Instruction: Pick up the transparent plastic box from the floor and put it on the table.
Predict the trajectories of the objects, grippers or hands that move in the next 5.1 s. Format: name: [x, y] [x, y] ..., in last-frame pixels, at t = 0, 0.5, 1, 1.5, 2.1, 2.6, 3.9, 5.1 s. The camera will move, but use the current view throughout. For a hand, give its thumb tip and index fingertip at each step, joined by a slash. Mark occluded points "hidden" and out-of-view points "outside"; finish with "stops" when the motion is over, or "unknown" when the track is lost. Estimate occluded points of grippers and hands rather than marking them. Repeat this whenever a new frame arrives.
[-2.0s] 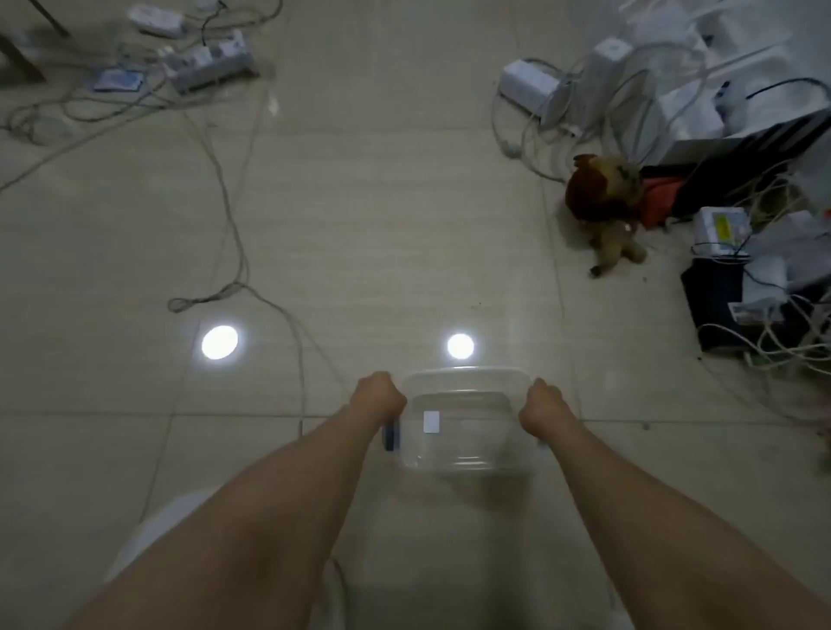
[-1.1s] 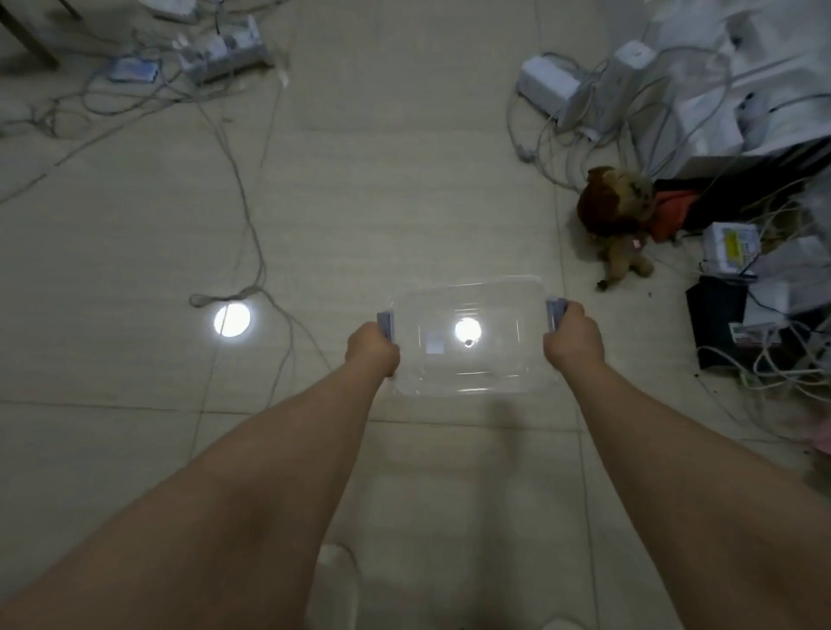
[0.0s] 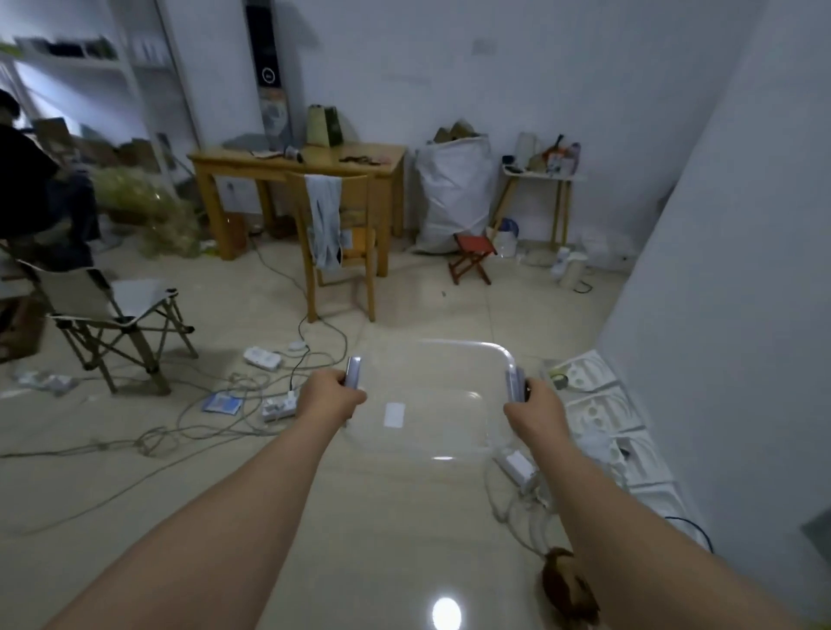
transparent plastic box: [435, 397] [448, 250] [449, 189] [445, 149] [404, 131] [384, 126] [369, 131] [361, 141]
left hand: [364, 396]/[357, 397] [402, 232]/[405, 235] [421, 162]/[416, 160] [424, 132]/[425, 130] [388, 120]/[382, 119] [372, 119]/[365, 118] [356, 120]/[349, 120] [347, 134]/[347, 132]
right hand: [511, 412]/[511, 402] [500, 245]/[499, 240] [481, 175]/[487, 174] [470, 139]/[476, 139] [425, 123]/[431, 124] [402, 117]/[406, 119] [386, 127]/[387, 130] [362, 135]/[360, 134]

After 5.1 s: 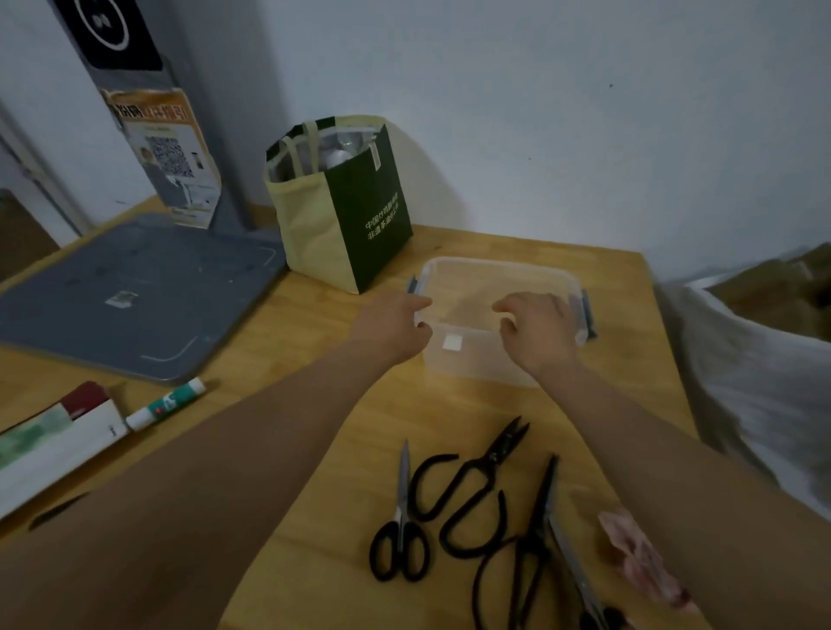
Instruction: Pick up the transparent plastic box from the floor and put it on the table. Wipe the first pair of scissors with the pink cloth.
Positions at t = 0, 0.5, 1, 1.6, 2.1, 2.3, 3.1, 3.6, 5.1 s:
black-handled scissors with silver blades: [587, 595] [587, 595] [587, 595] [603, 617] outside [613, 607] [526, 472] [501, 461] [509, 463]
pink cloth: [643, 559] [643, 559] [643, 559] outside outside outside [575, 539] [540, 526] [526, 499]
large black shears with wrapped handle: [532, 543] [532, 543] [532, 543] [528, 539] [529, 523] [530, 539] [503, 582] stops
left hand: [425, 318]/[427, 292] [413, 395]/[422, 379] [511, 552]/[504, 517] outside/[531, 578] [578, 592]/[571, 541] [581, 588]/[581, 568] [478, 475]/[470, 472] [503, 478]/[515, 494] [508, 487]/[513, 482]
right hand: [506, 316]/[494, 297] [512, 379]/[492, 349] [626, 540]/[616, 492] outside outside [633, 629]/outside [557, 512]/[565, 503] [520, 507]/[527, 497] [511, 481]/[519, 466]

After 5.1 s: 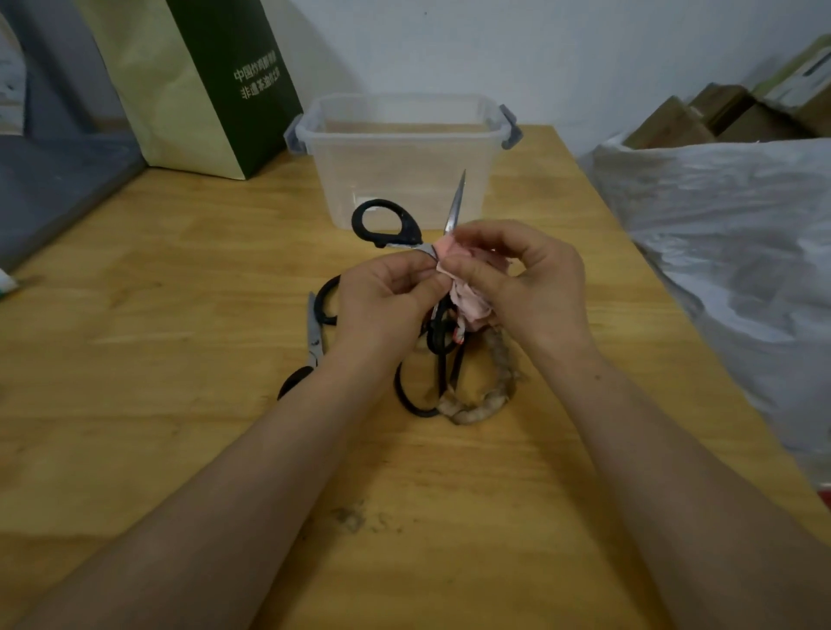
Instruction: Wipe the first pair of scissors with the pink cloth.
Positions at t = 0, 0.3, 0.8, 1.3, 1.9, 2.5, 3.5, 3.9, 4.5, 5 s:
pink cloth: [467, 288] [463, 297] [474, 290] [468, 291] [456, 288] [452, 299] [451, 291] [450, 294] [467, 284] [452, 295]
right hand: [446, 263]/[453, 234] [447, 254]/[448, 253] [469, 238]/[467, 235] [470, 243]/[463, 243] [451, 246]/[442, 234] [448, 266]/[433, 260] [456, 262]/[438, 249] [451, 265]/[435, 249] [478, 243]/[460, 234] [453, 249]/[446, 241]

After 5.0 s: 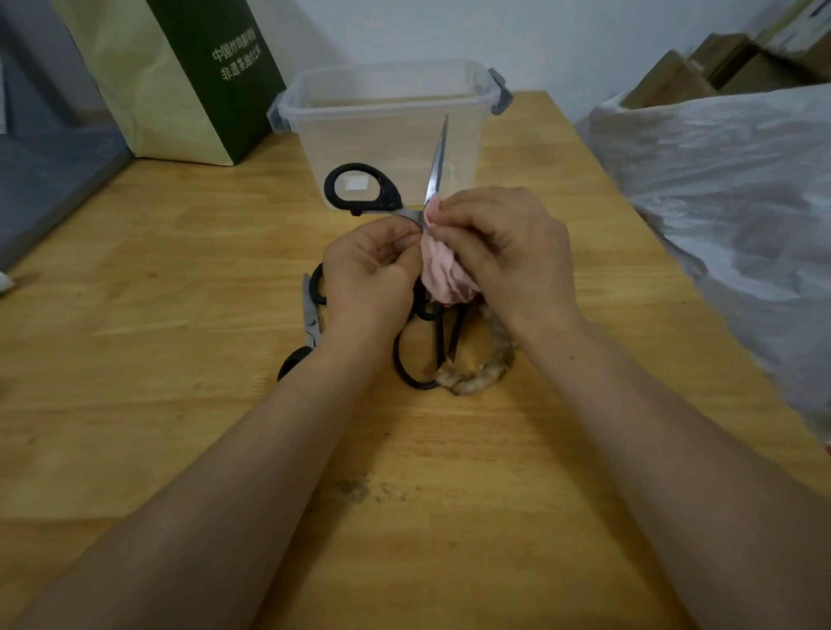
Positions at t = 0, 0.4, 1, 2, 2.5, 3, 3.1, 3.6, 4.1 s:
black-handled scissors with silver blades: [425, 217] [428, 216] [429, 221] [442, 217] [438, 213] [439, 216] [441, 214] [437, 210] [434, 201]
pink cloth: [445, 266] [445, 268] [454, 268] [478, 274] [480, 266] [481, 273] [485, 270] [483, 273] [491, 282]
left hand: [426, 245]/[435, 238] [424, 248]/[439, 232] [425, 247]/[429, 233] [438, 241]/[444, 209] [431, 239]/[440, 209] [432, 242]/[432, 206] [434, 242]/[439, 206] [427, 236]/[427, 199] [425, 233]/[428, 200]
right hand: [443, 219]/[436, 211] [451, 224]/[441, 202] [454, 226]/[443, 217] [447, 220]/[452, 203] [470, 227]/[459, 190] [449, 229]/[435, 212] [453, 221]/[449, 202] [447, 216]/[443, 218] [455, 219]/[450, 218]

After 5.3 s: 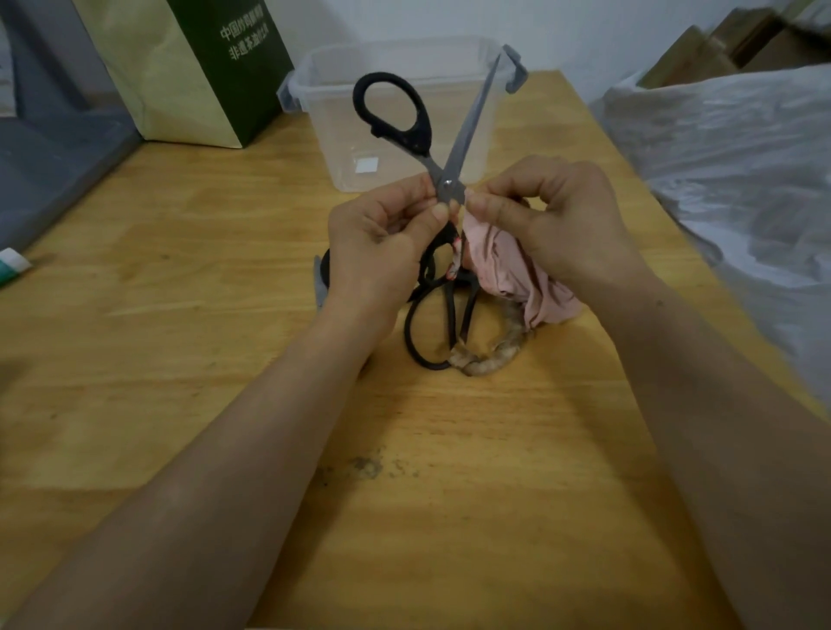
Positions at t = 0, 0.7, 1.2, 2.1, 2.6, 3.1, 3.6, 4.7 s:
black-handled scissors with silver blades: [448, 183] [438, 182] [442, 180] [426, 184] [448, 193] [451, 190] [446, 190] [442, 180]
pink cloth: [512, 269] [518, 273] [521, 275] [544, 236] [499, 256] [496, 250] [510, 262] [507, 262]
left hand: [440, 215]/[441, 183] [432, 214]/[432, 182] [432, 213]/[431, 179] [423, 208]/[418, 185] [446, 220]/[447, 197] [449, 218]/[451, 179] [440, 217]/[441, 180] [436, 212]/[433, 182]
right hand: [464, 194]/[468, 189] [478, 210]/[476, 210] [471, 207]/[468, 200] [552, 135]/[552, 135] [459, 209]/[464, 192] [464, 184]/[464, 191] [472, 218]/[473, 196] [473, 205]/[470, 206]

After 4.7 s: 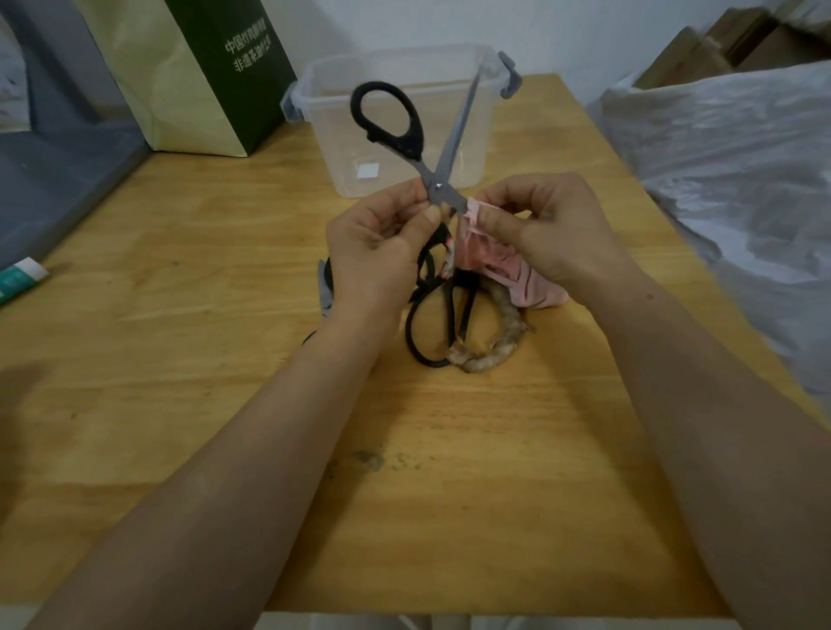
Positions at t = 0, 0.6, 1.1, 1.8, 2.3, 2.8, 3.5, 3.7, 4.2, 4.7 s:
black-handled scissors with silver blades: [438, 186] [450, 194] [429, 179] [436, 190] [438, 201] [451, 211] [454, 212] [466, 213] [472, 214] [467, 221]
pink cloth: [503, 262] [505, 266] [506, 265] [510, 266] [526, 233] [520, 263] [499, 261] [510, 263] [518, 263] [517, 269]
left hand: [433, 216]/[430, 187] [446, 224]/[443, 191] [424, 213]/[420, 188] [429, 218]/[427, 186] [437, 224]/[438, 200] [448, 229]/[450, 210] [449, 228]/[449, 207] [458, 233]/[455, 207] [462, 233]/[464, 202] [459, 240]/[462, 215]
right hand: [468, 209]/[466, 210] [458, 198]/[457, 199] [476, 208]/[474, 203] [486, 219]/[483, 210] [540, 153]/[533, 134] [477, 189]/[474, 194] [458, 202]/[461, 206] [485, 174]/[478, 192] [489, 175]/[483, 190] [476, 192]/[474, 204]

